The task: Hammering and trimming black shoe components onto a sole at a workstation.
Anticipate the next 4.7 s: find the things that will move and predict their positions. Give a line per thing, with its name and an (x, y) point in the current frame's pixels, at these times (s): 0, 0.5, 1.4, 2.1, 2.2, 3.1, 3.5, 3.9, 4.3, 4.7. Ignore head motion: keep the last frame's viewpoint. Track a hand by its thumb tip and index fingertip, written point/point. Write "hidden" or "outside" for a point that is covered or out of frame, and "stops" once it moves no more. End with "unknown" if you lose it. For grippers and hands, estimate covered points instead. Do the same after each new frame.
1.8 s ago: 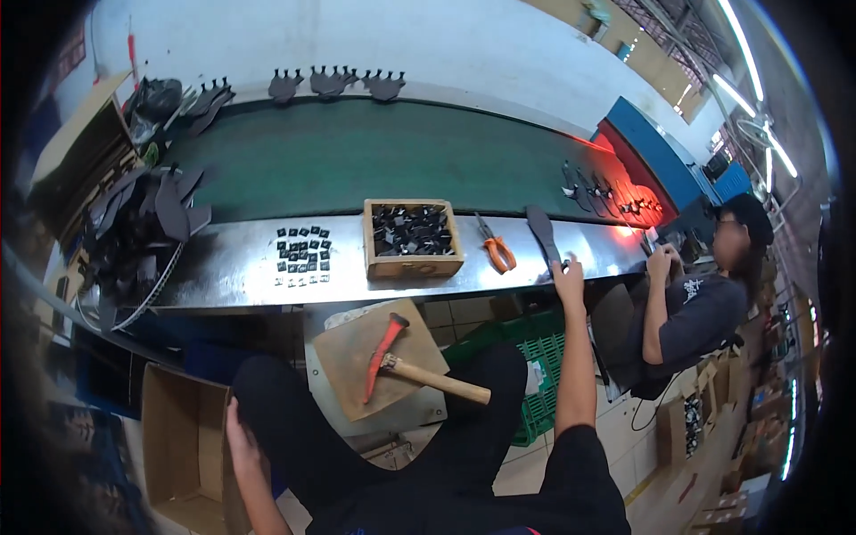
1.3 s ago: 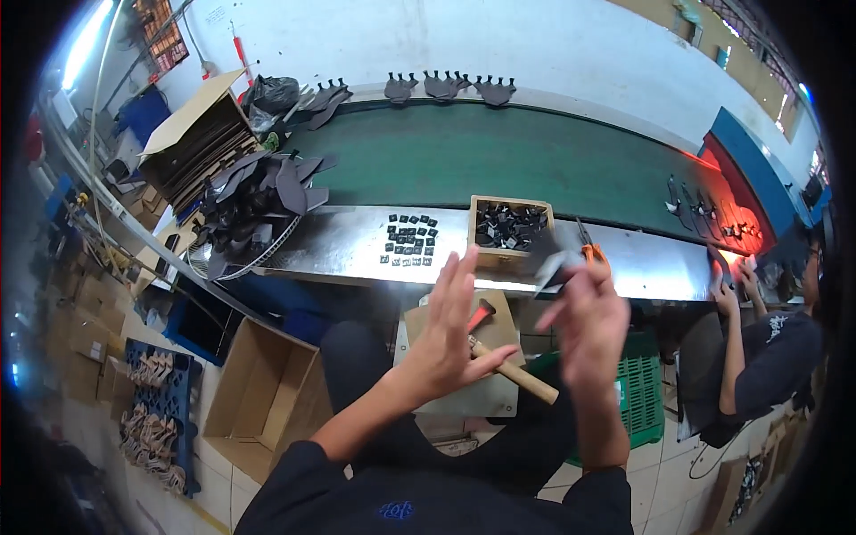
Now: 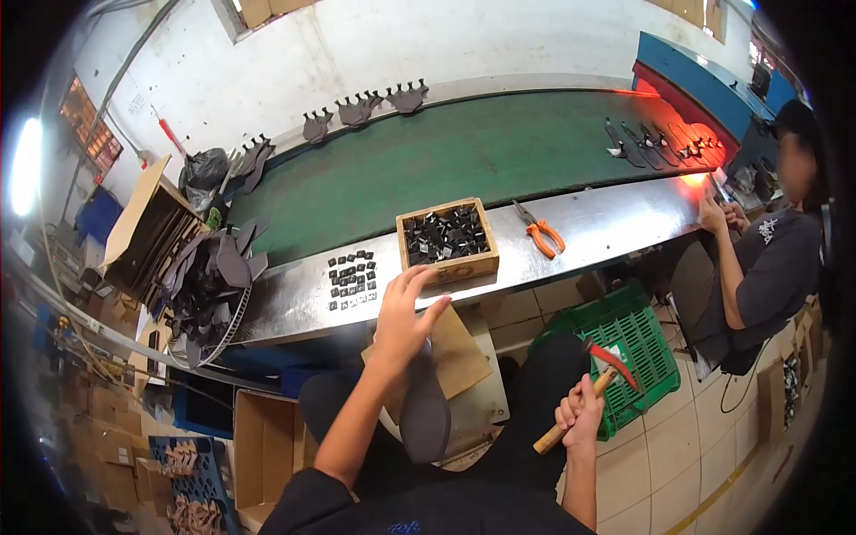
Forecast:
red-headed hammer with wooden handle: (598, 384) (589, 380) (495, 346) (461, 302) (451, 302) (434, 315) (426, 324) (449, 336) (443, 346) (463, 355)
black heeled shoe sole: (424, 401) (424, 401) (424, 401) (432, 397) (435, 398) (451, 397) stops
small black heel tip: hidden hidden (424, 362) (425, 324) (417, 328) (413, 336) stops
left hand: (447, 295)/(429, 270) (443, 234)/(449, 219) (411, 373)/(410, 355) (422, 344)/(414, 321) (424, 347)/(418, 329) (423, 350)/(415, 335) (423, 350)/(418, 328) (419, 350)/(418, 333) (423, 354)/(412, 324) (429, 362)/(383, 304)
right hand: (591, 375)/(580, 392) (575, 378)/(568, 392) (430, 375)/(431, 350) (433, 333)/(432, 325) (429, 333)/(427, 324) (422, 339)/(414, 321) (418, 341)/(411, 322) (451, 367)/(444, 330) (448, 386)/(441, 348) (453, 392)/(438, 359)

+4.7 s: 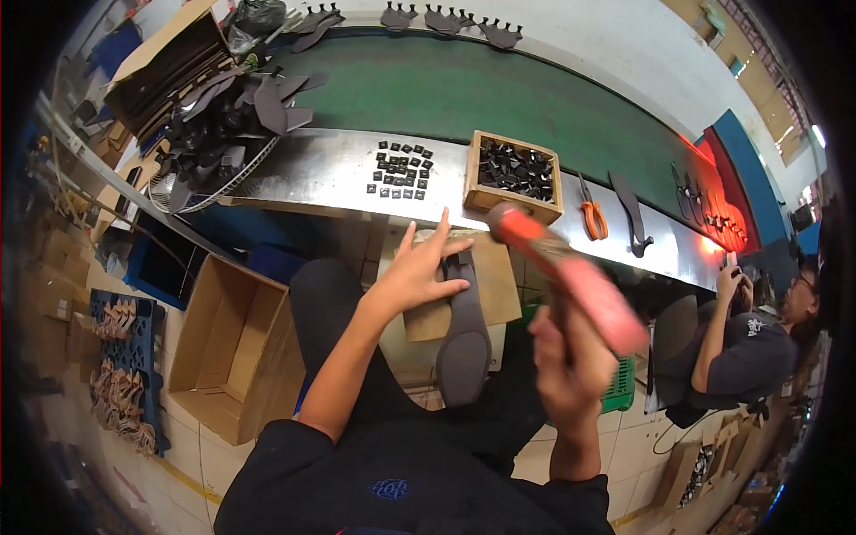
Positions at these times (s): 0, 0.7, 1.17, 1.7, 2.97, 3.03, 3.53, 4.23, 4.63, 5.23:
red-headed hammer with wooden handle: (562, 292) (471, 288) (482, 302) (482, 302) (482, 302) (482, 302) (482, 302) (487, 305) (490, 307) (619, 371)
black heeled shoe sole: (464, 332) (467, 426) (478, 436) (497, 411) (157, 193) (160, 189) (167, 184) stops
black heeled shoe sole: (630, 211) (630, 211) (630, 211) (630, 211) (630, 211) (630, 211) (563, 218) (371, 247) (437, 333) (480, 312)
small black heel tip: (464, 257) (493, 361) (501, 381) (547, 349) hidden hidden hidden hidden hidden hidden
left hand: (468, 288)/(447, 209) (491, 385)/(486, 390) (496, 397)/(507, 425) (488, 387)/(522, 382) (148, 189)/(137, 179) (147, 191)/(138, 178) (165, 205)/(165, 200) (489, 333)/(532, 350) (464, 266)/(451, 206) (503, 182)/(508, 175)
right hand: (529, 326)/(541, 286) (496, 312)/(487, 281) (530, 377)/(476, 382) (571, 349)/(530, 345) (633, 271)/(631, 270) (637, 270)/(636, 267) (611, 201)/(621, 194) (493, 369)/(509, 292) (502, 339)/(515, 320) (609, 365)/(595, 379)

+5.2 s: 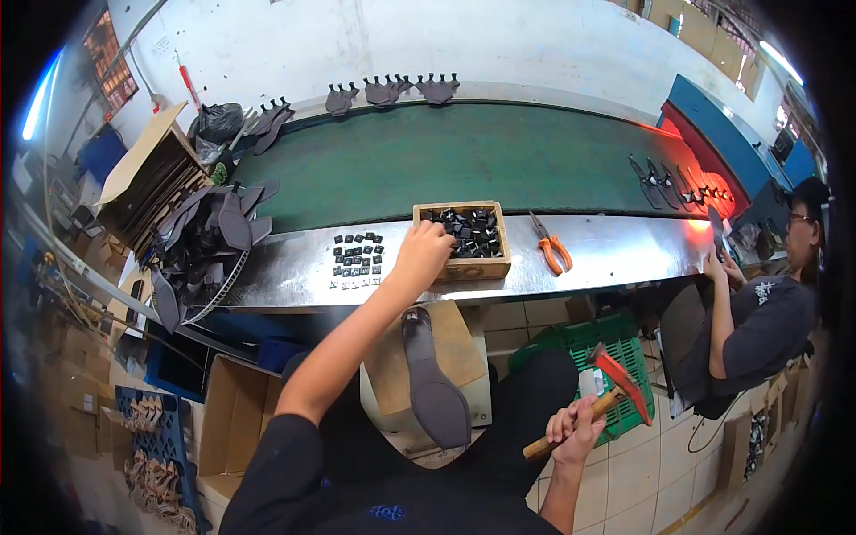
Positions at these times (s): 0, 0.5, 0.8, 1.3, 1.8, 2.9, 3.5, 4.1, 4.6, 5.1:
red-headed hammer with wooden handle: (605, 400) (582, 374) (578, 351) (532, 351) (475, 332) (538, 387) (506, 380) (497, 358) (495, 345) (457, 298)
small black heel tip: hidden hidden (476, 245) (462, 352) (437, 344) (472, 397) (448, 396) (444, 378) (444, 363) (424, 316)
left hand: (448, 248)/(451, 240) (463, 238)/(459, 233) (472, 250)/(471, 248) (452, 360)/(463, 357) (435, 355)/(431, 346) (456, 414)/(463, 387) (442, 398)/(436, 382) (441, 385)/(425, 362) (418, 346)/(399, 318) (423, 330)/(416, 315)
right hand: (588, 399)/(578, 415) (556, 379)/(550, 366) (545, 355)/(547, 330) (469, 371)/(472, 340) (445, 346)/(444, 339) (493, 404)/(487, 380) (448, 409)/(451, 390) (454, 380)/(450, 370) (452, 365)/(451, 360) (433, 321)/(437, 313)

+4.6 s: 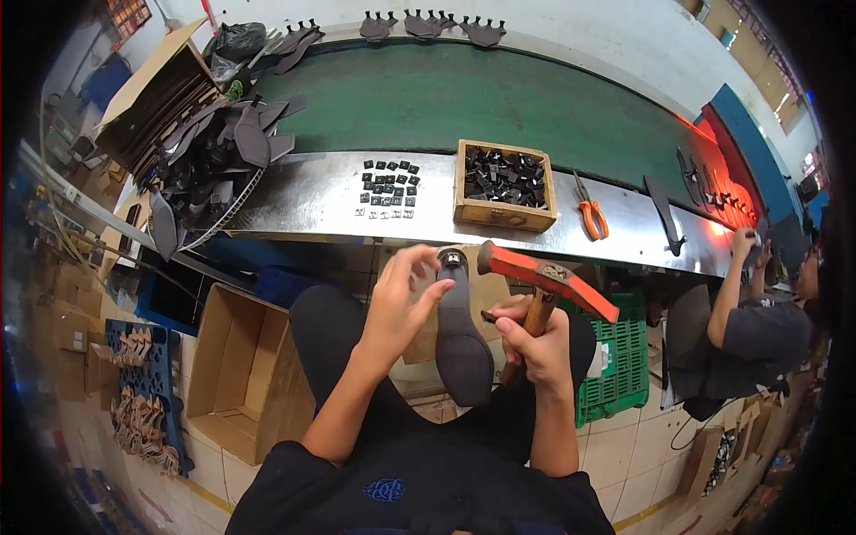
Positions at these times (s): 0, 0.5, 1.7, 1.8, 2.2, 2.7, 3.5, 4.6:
red-headed hammer with wooden handle: (542, 302) (501, 246) (475, 265) (472, 269) (474, 266) (460, 277) (505, 303) (542, 311)
black heeled shoe sole: (460, 334) (460, 340) (464, 348) stops
small black heel tip: (488, 316) (466, 259) (459, 277) stops
left hand: (458, 292)/(442, 258) (459, 275)/(453, 258) (460, 297)/(453, 276) (460, 297)/(453, 276) (461, 296)/(453, 276) (454, 296)/(450, 278) (459, 292)/(461, 277) (463, 312)/(450, 258)
right hand: (499, 319)/(495, 313) (477, 267)/(479, 258) (472, 284)/(471, 270) (471, 285)/(471, 270) (472, 288)/(473, 272) (480, 296)/(471, 277) (506, 337)/(507, 301) (514, 341)/(520, 305)

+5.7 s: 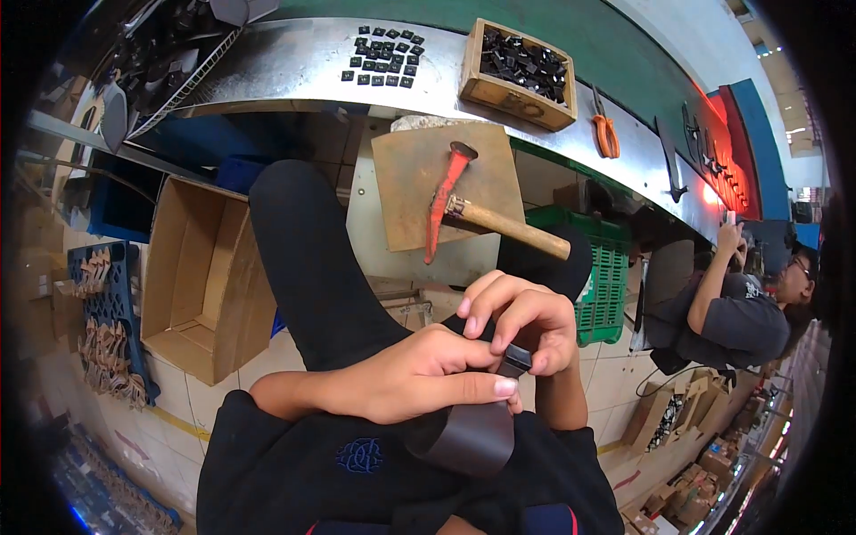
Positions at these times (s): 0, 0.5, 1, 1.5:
red-headed hammer with wooden handle: (475, 214) (478, 217) (613, 213) (603, 211)
black heeled shoe sole: (475, 428) (459, 389) (479, 229) (468, 232)
small black heel tip: (518, 357) (481, 305) (446, 146) (443, 151)
left hand: (509, 388)/(518, 401) (486, 343)/(498, 350) (445, 160)/(436, 146) (438, 174)/(433, 130)
right hand: (541, 373)/(492, 346) (503, 246)/(515, 217) (594, 262)/(590, 239) (580, 263)/(587, 244)

